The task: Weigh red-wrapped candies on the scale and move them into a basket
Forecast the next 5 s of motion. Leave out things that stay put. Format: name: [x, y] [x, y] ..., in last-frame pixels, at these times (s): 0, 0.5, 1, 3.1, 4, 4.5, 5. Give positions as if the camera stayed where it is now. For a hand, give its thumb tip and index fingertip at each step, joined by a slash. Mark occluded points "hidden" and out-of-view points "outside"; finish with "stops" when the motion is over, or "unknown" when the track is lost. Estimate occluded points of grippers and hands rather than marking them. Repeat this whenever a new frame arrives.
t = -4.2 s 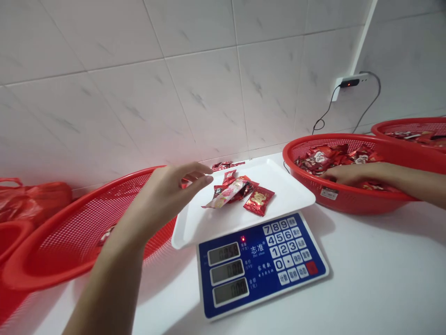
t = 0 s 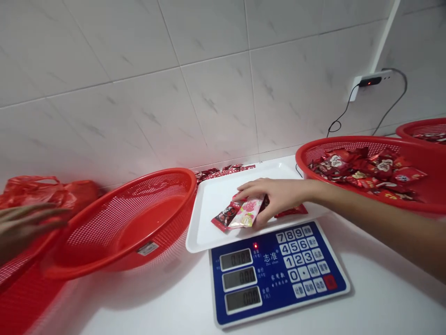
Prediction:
bunch of red and pink candies: [249, 210] [247, 202] [258, 170] [141, 234] stops
right hand: [255, 227]/[232, 200] [253, 204]/[236, 191] [251, 176]/[251, 174] [282, 207]/[283, 200] [341, 185]/[338, 164] unknown

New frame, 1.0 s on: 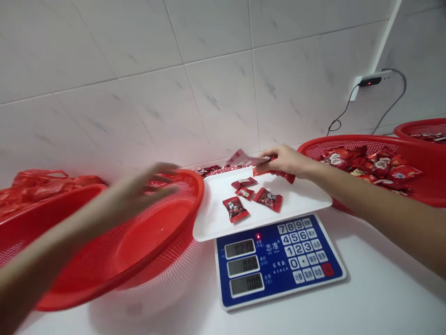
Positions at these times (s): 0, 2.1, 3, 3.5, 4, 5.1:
bunch of red and pink candies: [261, 166] [152, 225] stops
handful of red candies: hidden hidden hidden hidden [349, 154] [275, 168]
right hand: [254, 172]/[253, 170] [284, 201]/[284, 195] [340, 182]/[337, 162] unknown

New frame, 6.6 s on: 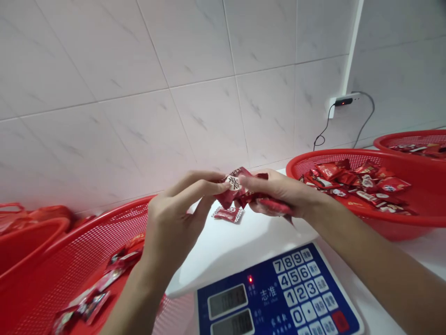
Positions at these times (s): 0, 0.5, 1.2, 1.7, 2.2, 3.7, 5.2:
handful of red candies: [268, 198] [272, 194] [270, 207] [280, 206] [285, 203] [295, 217] hidden
dark red candy with white label: [233, 185] [226, 183] [234, 233] stops
red candy with gold lettering: hidden hidden [234, 182] [238, 191] [235, 184] [252, 218] [252, 218]
dark red candy with white label: hidden hidden hidden hidden hidden [228, 184] [230, 194]
red and black candy: hidden hidden hidden hidden hidden [296, 219] [284, 197]
left hand: [217, 189]/[228, 196] [220, 190]/[218, 193] [231, 187]/[229, 193] [228, 192]/[237, 196] [226, 187]/[230, 194] [232, 184]/[232, 191] [219, 191]/[217, 195]
right hand: [231, 177]/[237, 200] [238, 184]/[245, 198] [225, 173]/[226, 187] [228, 185]/[234, 193] [235, 170]/[251, 199] [227, 187]/[247, 199] [248, 162]/[251, 166]

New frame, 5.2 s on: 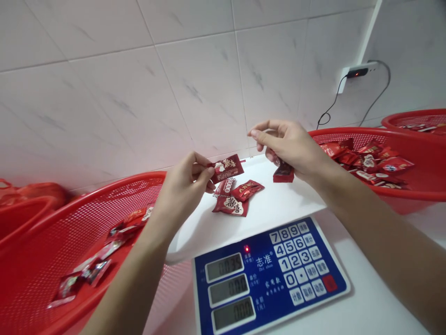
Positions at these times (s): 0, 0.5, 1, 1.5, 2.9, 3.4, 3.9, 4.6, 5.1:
dark red candy with white label: [226, 168] [232, 174] [240, 181] stops
red and black candy: [284, 172] [269, 180] [230, 163] [231, 163] [222, 192] stops
dark red candy with white label: hidden hidden hidden hidden hidden hidden [292, 117] [225, 160] [222, 160]
white strawberry candy: hidden hidden hidden hidden hidden hidden [306, 98] [255, 143] [255, 132]
orange candy packet: hidden hidden hidden hidden hidden hidden [325, 125] [277, 172] [281, 163]
left hand: [215, 166]/[212, 169] [258, 181]/[246, 183] [231, 168]/[231, 174] [224, 166]/[228, 168] [210, 162]/[211, 166] [210, 163]/[210, 169] [220, 147]/[220, 151] [225, 162]/[227, 164] [218, 157]/[228, 154]
right hand: [247, 133]/[250, 138] [237, 129]/[240, 137] [223, 164]/[241, 174] [231, 168]/[234, 169] [332, 175]/[323, 177] [332, 187]/[314, 186] [296, 122]/[291, 119] [235, 160]/[245, 157] [233, 140]/[253, 155]

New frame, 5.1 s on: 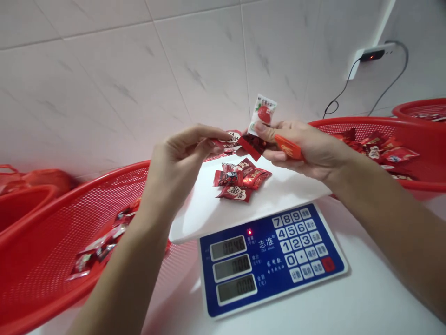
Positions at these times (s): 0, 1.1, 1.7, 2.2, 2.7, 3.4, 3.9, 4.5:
dark red candy with white label: [229, 142] [234, 179] stops
white strawberry candy: [263, 114] [262, 117] [243, 136] [231, 154] [234, 162] hidden hidden [227, 169]
red and black candy: [251, 145] [257, 149] [260, 146] [255, 153] [266, 143] [234, 149] [232, 147] [230, 155]
orange candy packet: [288, 147] [284, 160] [279, 176] [281, 179] [289, 160] [284, 190] [285, 185] [293, 171]
left hand: [224, 141]/[234, 137] [236, 141]/[223, 140] [254, 147]/[242, 141] [238, 154]/[238, 163] [223, 160]/[233, 168] [241, 147]/[233, 151] [251, 146]/[238, 148] [239, 160]/[229, 156]
right hand: [239, 122]/[259, 140] [242, 132]/[246, 135] [232, 164]/[234, 153] [239, 171]/[247, 168] [260, 150]/[253, 145] [231, 180]/[225, 166] [232, 165]/[235, 164] [248, 158]/[247, 148]

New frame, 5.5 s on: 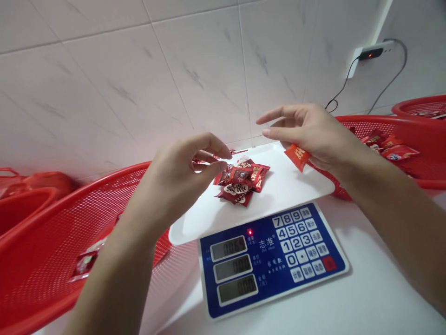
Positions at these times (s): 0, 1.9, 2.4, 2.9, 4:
dark red candy with white label: [236, 190] [236, 190] [236, 190] [236, 190] [241, 201]
orange candy packet: [298, 155] [213, 151] [235, 177] [235, 177] hidden
left hand: [223, 163]/[228, 163] [203, 142]/[203, 138] [217, 150]/[222, 151] [201, 137]/[205, 134] [272, 182]/[263, 169]

